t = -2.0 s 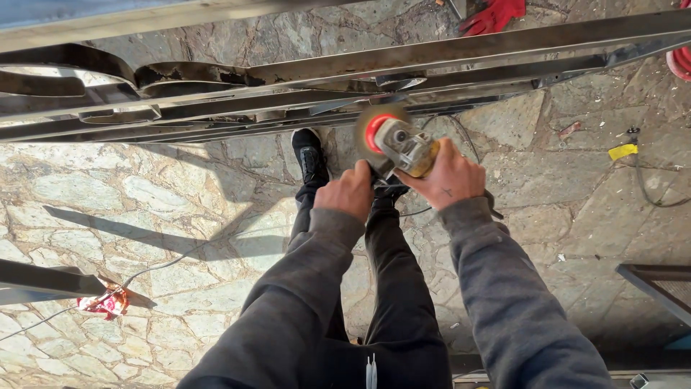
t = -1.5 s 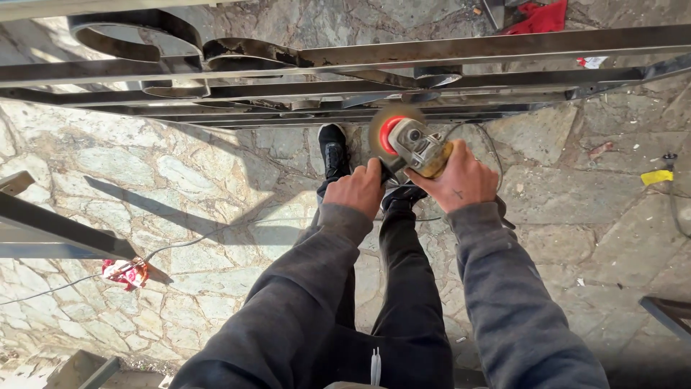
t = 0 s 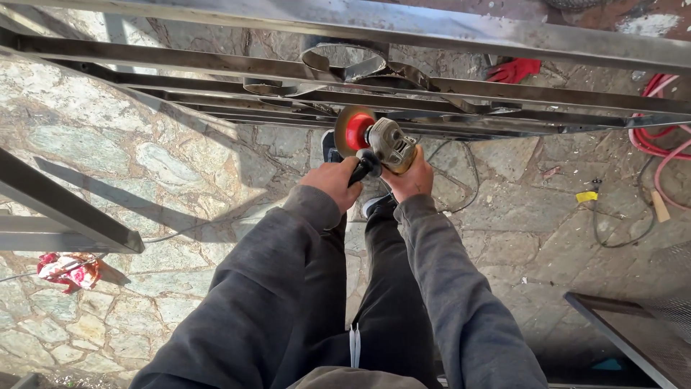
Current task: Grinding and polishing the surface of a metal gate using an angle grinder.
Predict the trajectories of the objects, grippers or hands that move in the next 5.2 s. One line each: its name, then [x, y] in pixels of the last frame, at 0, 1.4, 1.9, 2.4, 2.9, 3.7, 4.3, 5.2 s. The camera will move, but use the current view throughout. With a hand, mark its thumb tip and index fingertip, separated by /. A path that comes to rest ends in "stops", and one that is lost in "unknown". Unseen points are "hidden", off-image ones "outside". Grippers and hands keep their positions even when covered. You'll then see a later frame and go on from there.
angle grinder with red wire cup brush: [385, 142] [399, 191] [406, 209] [394, 213] [399, 204] [436, 219] [428, 211] [446, 220]
left hand: [359, 185]/[353, 170] [346, 212]/[343, 201] [363, 242]/[355, 225] [359, 239]/[352, 230] [368, 225]/[362, 215] [400, 238]/[403, 234] [402, 245]/[401, 242] [409, 247]/[411, 249]
right hand: [372, 169]/[401, 155] [377, 203]/[403, 199] [388, 204]/[408, 197] [371, 198]/[385, 194] [375, 189]/[391, 186] [415, 197]/[428, 196] [407, 194]/[421, 188] [425, 201]/[442, 200]

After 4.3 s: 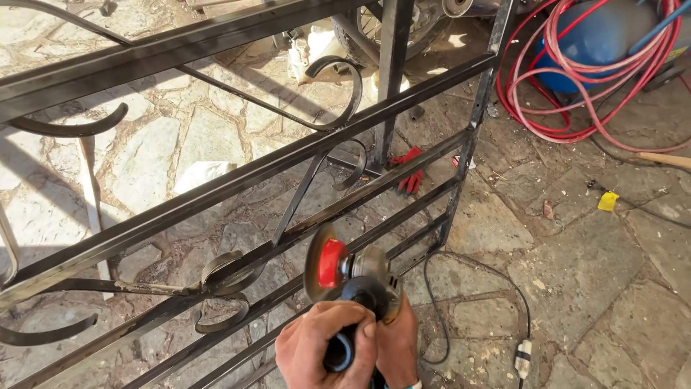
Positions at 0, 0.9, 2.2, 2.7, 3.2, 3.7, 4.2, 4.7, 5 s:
angle grinder with red wire cup brush: [374, 274] [399, 259] [393, 251] [416, 229] [405, 253] [381, 250] [392, 252] stops
left hand: [371, 320]/[356, 312] [385, 313]/[378, 305] [379, 357]/[377, 343] [402, 329]/[401, 316] [395, 358]/[394, 344] [352, 357]/[353, 345] [361, 358]/[363, 337] stops
right hand: [360, 305]/[369, 287] [382, 287]/[396, 270] [384, 271]/[400, 247] [408, 250]/[424, 226] [398, 277]/[412, 249] [382, 276]/[401, 240] [383, 281]/[402, 250] [385, 283]/[403, 249] [390, 277]/[408, 247]

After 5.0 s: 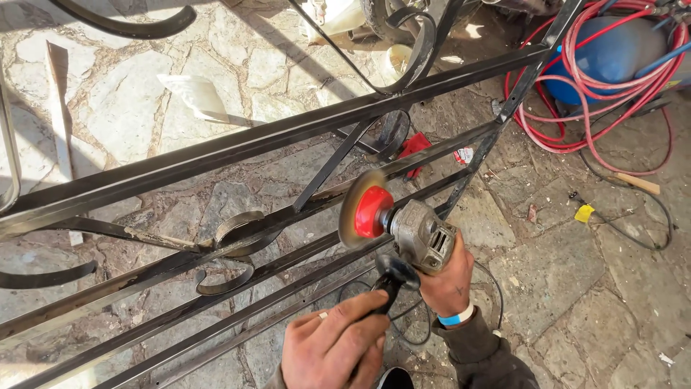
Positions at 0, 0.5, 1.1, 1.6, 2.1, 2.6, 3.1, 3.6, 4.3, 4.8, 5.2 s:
angle grinder with red wire cup brush: [418, 232] [415, 240] [428, 242] [427, 236] [435, 230] [415, 252] [370, 303] [369, 331] [376, 319] [356, 346] [378, 327]
left hand: [379, 335]/[379, 321] [393, 341]/[398, 340] [364, 314]/[375, 309] [366, 309]/[376, 306] [369, 307]/[383, 303] [377, 335]/[382, 330] outside outside outside outside outside/[327, 381]
right hand: [399, 257]/[423, 230] [400, 261]/[419, 231] [412, 265]/[442, 238] [417, 269]/[450, 238] [423, 261]/[462, 236] [412, 289]/[433, 260] [363, 339]/[382, 282] [373, 364]/[388, 302] [367, 344]/[385, 299] [348, 374]/[372, 316] [367, 352]/[394, 303]

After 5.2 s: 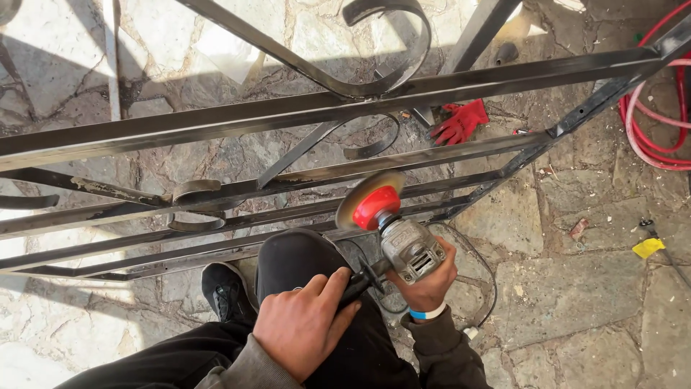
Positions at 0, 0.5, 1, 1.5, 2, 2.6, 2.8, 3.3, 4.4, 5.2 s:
angle grinder with red wire cup brush: [407, 246] [379, 242] [423, 227] [419, 230] [425, 229] [425, 225] [497, 211] [469, 214] [511, 209] [532, 211]
left hand: [358, 307]/[345, 266] [328, 309]/[319, 263] [369, 283]/[357, 247] [368, 286]/[357, 247] [376, 281]/[364, 247] [374, 273]/[367, 234] [448, 249]/[435, 218] [415, 260]/[413, 218] [462, 247]/[460, 205] [488, 251]/[494, 207]
right hand: [385, 262]/[431, 235] [358, 259]/[401, 231] [396, 240]/[440, 220] [387, 243]/[424, 225] [396, 243]/[435, 226] [390, 235]/[434, 218] [460, 217]/[505, 208] [429, 224]/[480, 210] [472, 206]/[519, 205] [482, 211]/[519, 207]

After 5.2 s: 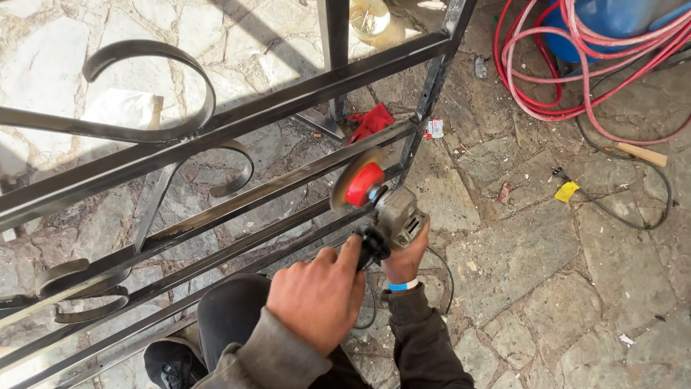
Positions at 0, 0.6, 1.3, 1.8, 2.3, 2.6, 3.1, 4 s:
angle grinder with red wire cup brush: [396, 214] [383, 220] [391, 209] [394, 213] [383, 216] [370, 230] [349, 247] [332, 260]
left hand: [359, 277]/[350, 232] [344, 292]/[335, 244] [362, 289]/[369, 237] [365, 288]/[375, 240] [350, 296]/[362, 246] [331, 318]/[339, 268] [310, 349]/[315, 296] [286, 363]/[295, 304]
right hand: [369, 228]/[399, 208] [361, 234]/[391, 215] [374, 227]/[399, 205] [376, 228]/[401, 206] [360, 236]/[389, 210] [348, 247]/[375, 225] [329, 263]/[358, 233] [317, 278]/[344, 249]

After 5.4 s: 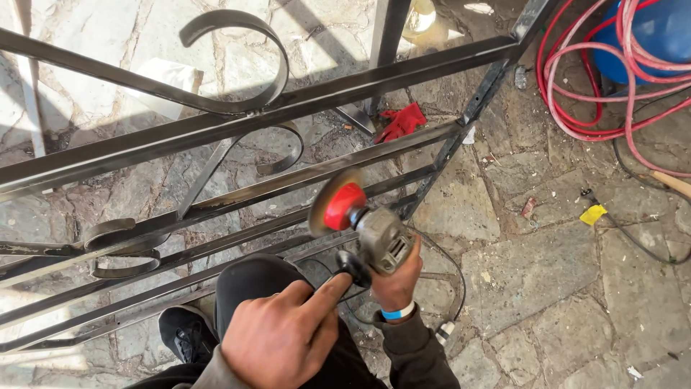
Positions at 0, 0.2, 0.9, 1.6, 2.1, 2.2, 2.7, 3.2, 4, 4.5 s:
angle grinder with red wire cup brush: [383, 238] [417, 223] [412, 229] [434, 220] [406, 225] [445, 220] [412, 220] [405, 219] [460, 203] [448, 198]
left hand: [331, 322]/[346, 272] [367, 290]/[378, 255] [364, 308]/[383, 260] [388, 291]/[399, 251] [361, 297]/[372, 259] [401, 281]/[411, 244] [359, 287]/[373, 252] [358, 296]/[375, 250] [422, 251]/[433, 221] [408, 250]/[418, 220]
right hand: [363, 248]/[397, 228] [388, 236]/[420, 219] [383, 244]/[420, 218] [405, 231]/[437, 219] [380, 239]/[411, 220] [413, 225]/[444, 214] [380, 230]/[415, 215] [377, 235]/[413, 212] [424, 210]/[457, 196] [413, 208]/[444, 195]

